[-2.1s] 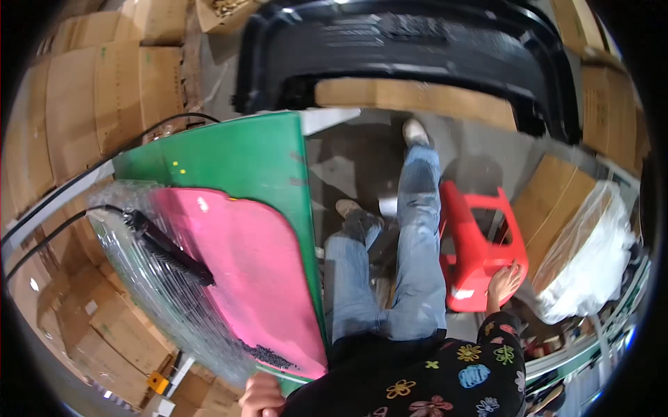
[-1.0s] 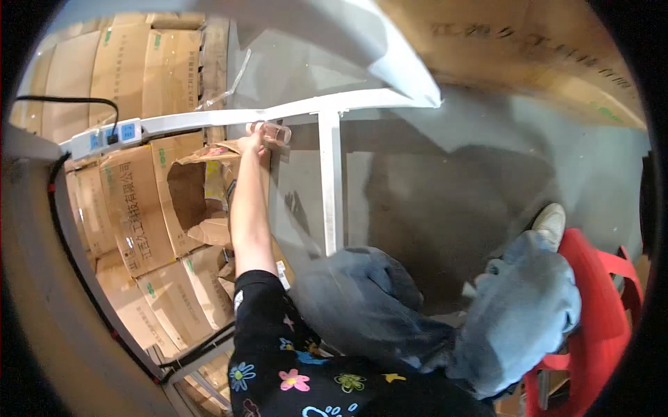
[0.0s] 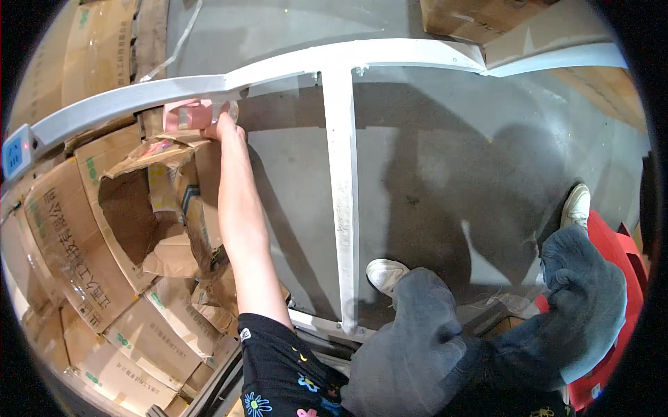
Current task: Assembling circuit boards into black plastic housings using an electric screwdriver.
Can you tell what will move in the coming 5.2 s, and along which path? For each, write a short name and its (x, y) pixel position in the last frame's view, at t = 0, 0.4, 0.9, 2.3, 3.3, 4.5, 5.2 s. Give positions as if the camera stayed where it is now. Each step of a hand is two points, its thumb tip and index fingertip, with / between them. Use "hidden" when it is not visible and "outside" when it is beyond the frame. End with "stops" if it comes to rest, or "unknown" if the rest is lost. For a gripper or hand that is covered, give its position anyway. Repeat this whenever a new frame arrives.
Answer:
red plastic stool: (624, 292) (624, 292) (624, 292) hidden (610, 316) hidden hidden
clear pink bottle: (199, 115) (198, 103) (202, 100) hidden hidden hidden hidden
left hand: (226, 102)/(206, 117) (227, 90)/(197, 105) (234, 101)/(221, 102) unknown
right hand: (556, 228)/(562, 226) (530, 213)/(541, 217) (535, 233)/(546, 237) unknown

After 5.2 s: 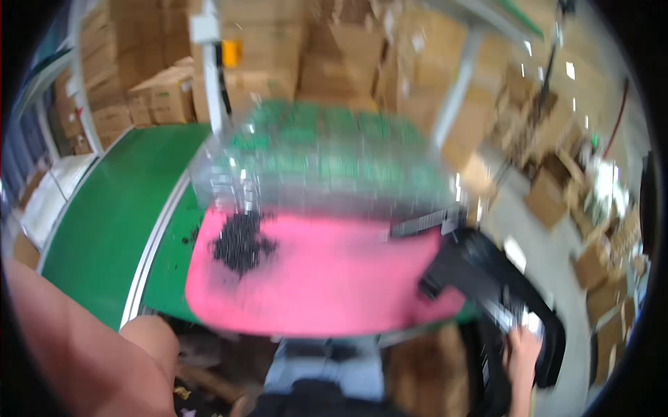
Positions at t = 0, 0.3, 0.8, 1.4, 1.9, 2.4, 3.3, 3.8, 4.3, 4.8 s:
black plastic housing: (501, 292) (395, 283) (384, 293) (367, 296) (366, 302) stops
green circuit board: hidden hidden hidden hidden (409, 224) (392, 280) stops
black electric screwdriver: (426, 223) (426, 223) (426, 223) (426, 223) (426, 223) (426, 223) (426, 223) (432, 220) (429, 203) (443, 236)
left hand: (127, 306)/(48, 269) (138, 243)/(112, 157) (348, 258)/(341, 244) (318, 253)/(317, 232) (368, 247)/(382, 217) (361, 292)/(371, 269) (353, 237)/(350, 224) (273, 237)/(278, 230) (295, 223)/(295, 216) (379, 240)/(379, 240)
right hand: (508, 339)/(513, 335) (423, 314)/(426, 306) (337, 146)/(333, 121) (337, 127)/(355, 97) (426, 231)/(433, 199) (415, 295)/(412, 266) (431, 278)/(435, 247) (450, 202)/(463, 198) (455, 176)/(430, 170) (510, 214)/(482, 197)

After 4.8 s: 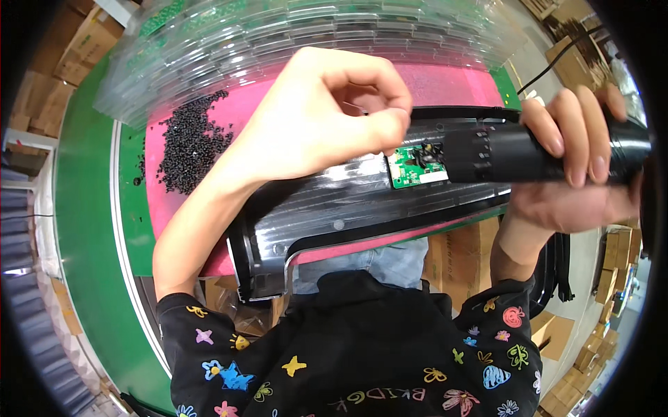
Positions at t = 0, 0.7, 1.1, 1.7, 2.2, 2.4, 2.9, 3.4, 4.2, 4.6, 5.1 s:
black electric screwdriver: (543, 153) (524, 170) (522, 156) (552, 130) (539, 111) (531, 104) (543, 158) (532, 182) (512, 160) (500, 117) (488, 89)
left hand: (399, 125)/(398, 121) (395, 171)/(394, 160) (395, 157)/(406, 131) (380, 182)/(384, 172) (362, 183)/(363, 176) (361, 183)/(360, 178) (392, 181)/(390, 164) (399, 183)/(394, 165) (386, 163)/(387, 150) (386, 143)/(366, 138) (376, 156)/(369, 142)

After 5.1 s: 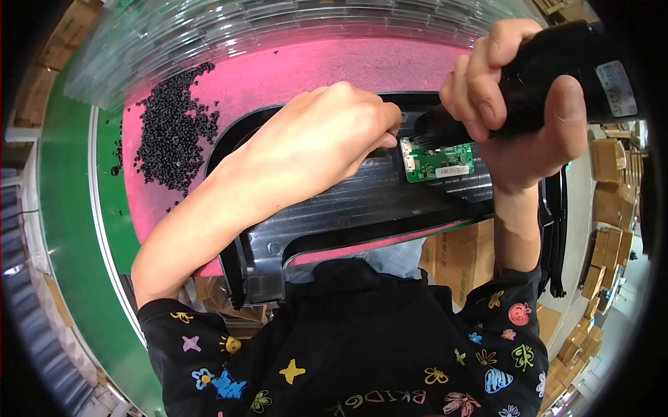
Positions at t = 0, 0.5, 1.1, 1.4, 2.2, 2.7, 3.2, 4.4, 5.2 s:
black plastic housing: (386, 179) (386, 179) (386, 179) (386, 179) (386, 179) (386, 179) (386, 179) (396, 162) (412, 157)
green circuit board: (437, 160) (437, 160) (437, 160) (437, 160) (437, 160) (437, 160) (437, 160) (438, 163) (441, 179)
black electric screwdriver: (532, 89) (550, 167) (545, 193) (539, 175) (548, 184) (553, 220) (580, 168) (515, 86) (515, 86)
left hand: (385, 143)/(378, 127) (412, 154)/(415, 135) (401, 147)/(401, 134) (401, 120)/(394, 115) (399, 164)/(394, 145) (402, 187)/(404, 158) (394, 158)/(389, 99) (366, 112)/(390, 95) (271, 20)/(279, 5)
right hand: (592, 97)/(489, 43) (642, 238)/(619, 128) (605, 309)/(580, 165) (615, 249)/(549, 134) (607, 256)/(518, 139) (612, 326)/(635, 220) (629, 206)/(593, 133) (633, 149)/(608, 89) unknown

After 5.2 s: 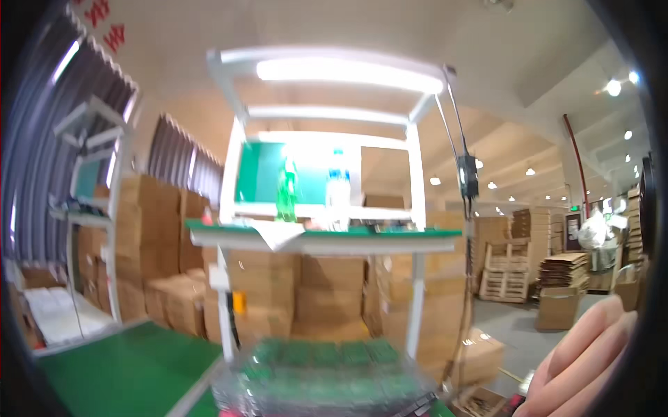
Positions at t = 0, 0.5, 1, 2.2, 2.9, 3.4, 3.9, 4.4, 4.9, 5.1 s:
green circuit board: outside outside (87, 402) hidden hidden outside stops
green circuit board: hidden hidden hidden hidden hidden hidden (327, 348) (348, 399) outside outside
left hand: (301, 406)/(304, 401) outside unknown
right hand: (584, 287)/(608, 221) outside (564, 388)/(576, 382) unknown

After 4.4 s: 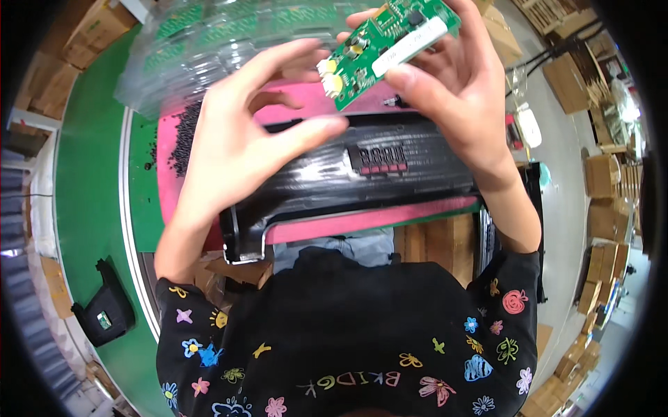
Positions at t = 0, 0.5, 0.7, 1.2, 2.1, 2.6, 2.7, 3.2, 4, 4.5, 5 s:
green circuit board: (388, 47) (382, 138) (376, 143) (377, 140) (368, 136) stops
black electric screwdriver: (402, 101) (402, 101) (402, 101) (402, 101) (407, 40) (421, 81) (427, 88) (448, 119) (446, 139) (434, 75) (395, 57)
left hand: (323, 124)/(308, 48) (343, 159)/(354, 123) (338, 165)/(348, 129) (337, 164)/(348, 127) (341, 138)/(347, 100) (359, 152)/(358, 122) (359, 153)/(358, 124) (344, 130)/(347, 122) (346, 145)/(348, 132) (343, 147)/(339, 140) (337, 153)/(331, 144)
right hand: (378, 69)/outside (414, 156)/(412, 119) (406, 163)/(404, 126) (406, 160)/(404, 123) (450, 32)/(427, 27) (562, 99)/(492, 51) (569, 116)/(496, 60) (585, 181)/(518, 94) (560, 234)/(506, 109) (536, 105)/(470, 64) (480, 63)/(430, 55)

